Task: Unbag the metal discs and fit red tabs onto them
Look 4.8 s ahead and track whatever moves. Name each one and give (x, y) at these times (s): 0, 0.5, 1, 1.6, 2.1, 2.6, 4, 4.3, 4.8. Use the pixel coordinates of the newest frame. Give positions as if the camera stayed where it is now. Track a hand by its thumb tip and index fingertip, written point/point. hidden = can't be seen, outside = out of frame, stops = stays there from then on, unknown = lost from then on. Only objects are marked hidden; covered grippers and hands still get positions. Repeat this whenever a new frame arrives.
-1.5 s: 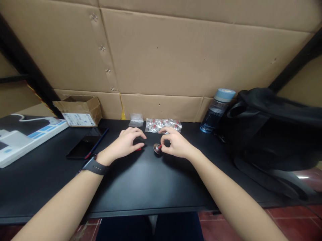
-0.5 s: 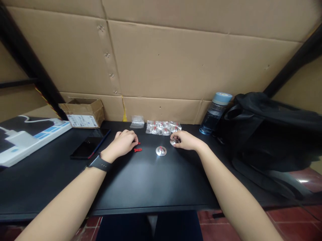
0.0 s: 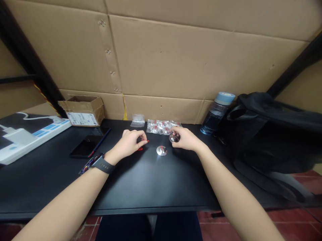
shiny metal disc with red tab: (162, 151) (162, 151) (162, 151) (162, 151) (162, 151) (162, 151) (161, 150) (159, 139) (157, 139)
shiny metal disc: (174, 137) (160, 137) (155, 140) (154, 139) (155, 139) (156, 140) (149, 140) (151, 137) (155, 139)
left hand: (147, 141)/(145, 142) (152, 141)/(152, 141) (153, 140)/(155, 140) (153, 140)/(155, 139) (153, 140)/(153, 140) (152, 145)/(156, 137) (149, 138)/(150, 138) (149, 136)/(149, 136) (153, 138)/(153, 138)
right hand: (175, 143)/(170, 134) (163, 145)/(159, 131) (157, 149)/(155, 135) (155, 148)/(155, 135) (157, 141)/(159, 131) (158, 142)/(158, 131) (166, 150)/(164, 150) (161, 139)/(161, 140) (158, 138)/(158, 137)

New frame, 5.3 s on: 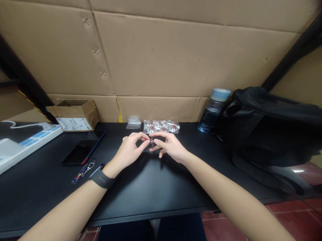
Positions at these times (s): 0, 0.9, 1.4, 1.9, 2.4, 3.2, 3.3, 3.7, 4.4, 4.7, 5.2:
shiny metal disc with red tab: (152, 142) (153, 139) (153, 142) (153, 140) (164, 127) (163, 128) (162, 129) (166, 140) (167, 149) (164, 148) (158, 147)
shiny metal disc: (151, 142) (152, 139) (151, 142) (152, 140) (162, 126) (162, 128) (161, 129) hidden hidden hidden hidden
small red tab: (147, 139) (147, 140) (147, 143) (147, 141) (157, 126) (158, 128) (157, 129) hidden hidden hidden hidden
small clear plastic bag: hidden (134, 123) (134, 123) (133, 122) (139, 128) (158, 144) (157, 144) (154, 145) (152, 144) (151, 143) (151, 142)
left hand: (150, 141)/(150, 142) (126, 133)/(126, 128) (134, 135)/(138, 131) (132, 135)/(135, 126) (141, 140)/(147, 134) (152, 160)/(154, 154) (152, 161)/(155, 153) (153, 167)/(159, 155) (154, 168)/(160, 155) stops
right hand: (153, 141)/(150, 135) (151, 146)/(150, 133) (151, 147)/(150, 136) (151, 150)/(150, 135) (161, 132)/(162, 120) (162, 135)/(168, 129) (162, 136)/(167, 131) (166, 149)/(166, 144) (168, 156)/(166, 151) (164, 152)/(162, 151) (166, 147)/(157, 148)

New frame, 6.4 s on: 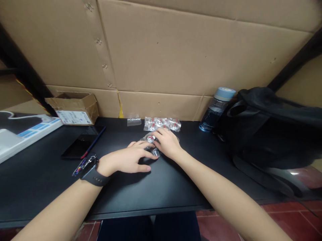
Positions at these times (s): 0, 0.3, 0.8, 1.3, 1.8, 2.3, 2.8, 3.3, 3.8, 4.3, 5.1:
shiny metal disc with red tab: (150, 139) (150, 137) (151, 138) (152, 139) (152, 139) (150, 141) (151, 139) (151, 140) (151, 141) (151, 142) (174, 130)
small clear plastic bag: (152, 143) (152, 144) (154, 145) (152, 140) (152, 139) (150, 141) (151, 139) (151, 140) (151, 142) (151, 142) (173, 129)
left hand: (149, 169)/(158, 160) (142, 147)/(147, 148) (148, 150)/(149, 145) (148, 142)/(147, 143) (147, 139)/(142, 145) (142, 141)/(147, 140) (145, 141)/(145, 141) (144, 139)/(143, 141) (147, 142)/(145, 143) (147, 142)/(145, 144) (142, 140)/(141, 141)
right hand: (155, 140)/(152, 137) (156, 145)/(153, 138) (160, 142)/(157, 140) (158, 140)/(157, 141) (158, 139)/(160, 142) (155, 144)/(155, 138) (156, 141)/(156, 141) (158, 142)/(157, 142) (156, 143)/(159, 143) (156, 144)/(156, 143) (178, 127)/(179, 129)

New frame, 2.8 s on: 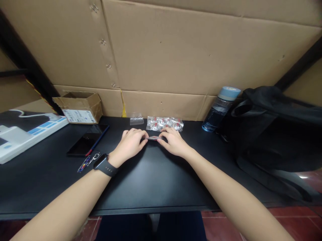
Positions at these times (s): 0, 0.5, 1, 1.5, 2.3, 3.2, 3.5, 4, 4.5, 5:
shiny metal disc with red tab: (153, 138) (153, 139) (154, 140) (153, 141) (176, 129) hidden hidden hidden hidden hidden
small clear plastic bag: (153, 138) (153, 139) (154, 140) (153, 141) (176, 128) (176, 127) (176, 127) (176, 127) (176, 127) hidden
shiny metal disc: hidden hidden hidden hidden (176, 139) (176, 138) (173, 139) (167, 145) (166, 146) (161, 138)
small red tab: hidden hidden hidden hidden hidden (140, 147) (144, 148) (147, 140) (148, 142) (149, 136)
left hand: (147, 140)/(147, 140) (146, 137)/(146, 140) (149, 141)/(147, 142) (149, 141)/(147, 142) (144, 138)/(143, 140) (141, 148)/(138, 148) (145, 148)/(142, 148) (147, 139)/(144, 141) (147, 142)/(145, 144) (149, 136)/(150, 135)
right hand: (158, 140)/(158, 140) (160, 141)/(159, 141) (158, 142)/(161, 142) (158, 142)/(158, 142) (180, 126)/(181, 129) (178, 144)/(173, 139) (175, 145)/(169, 139) (171, 154)/(162, 144) (171, 152)/(159, 145) (164, 146)/(155, 133)

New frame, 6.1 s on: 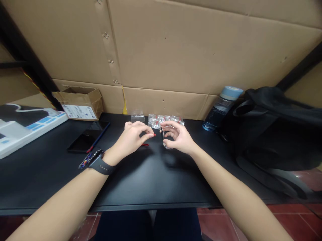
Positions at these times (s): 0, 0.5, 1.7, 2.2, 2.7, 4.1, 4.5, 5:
shiny metal disc: (163, 134) (158, 134) (155, 136) (157, 137) (154, 139) (157, 144) stops
shiny metal disc: (166, 145) (166, 145) (166, 145) (166, 145) hidden (171, 148) (171, 149) (172, 142)
small red tab: (154, 135) (155, 134) (154, 136) (156, 137) (158, 139) (158, 144) stops
small red tab: (145, 145) hidden hidden hidden hidden (148, 146) (148, 148) (151, 142)
left hand: (154, 135)/(152, 135) (155, 134)/(155, 135) (153, 135)/(154, 134) (154, 136)/(155, 136) (157, 143)/(158, 135) (145, 144)/(144, 146) (146, 145)/(145, 148) (150, 141)/(150, 143)
right hand: (163, 142)/(161, 126) (159, 145)/(160, 126) (161, 135)/(160, 128) (160, 137)/(159, 129) (162, 138)/(161, 133) (173, 154)/(164, 142) (178, 156)/(163, 148) (178, 147)/(169, 142)

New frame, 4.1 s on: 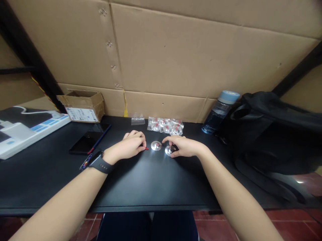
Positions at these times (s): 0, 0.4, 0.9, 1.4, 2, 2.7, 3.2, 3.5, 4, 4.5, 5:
shiny metal disc: (170, 150) (169, 151) (171, 145) (162, 136) (161, 133) (159, 137) (159, 136) (159, 137) (157, 135) (158, 138) (157, 141)
small red tab: (147, 149) (147, 150) (150, 144) (153, 134) (155, 136) (154, 138) (154, 138) (153, 138) (152, 136) (152, 138) (158, 140)
left hand: (144, 147)/(143, 148) (146, 147)/(144, 150) (150, 143)/(149, 145) (153, 137)/(153, 133) (155, 136)/(155, 136) (153, 137)/(155, 136) (153, 137)/(154, 137) (152, 138)/(154, 138) (151, 136)/(152, 135) (153, 138)/(153, 137) (157, 143)/(158, 140)
right hand: (172, 156)/(163, 145) (176, 158)/(162, 150) (177, 149)/(168, 144) (165, 145)/(159, 132) (160, 144)/(159, 128) (159, 146)/(155, 130) (157, 147)/(156, 130) (157, 147)/(154, 130) (156, 146)/(156, 129) (161, 139)/(157, 132) (163, 139)/(157, 133)

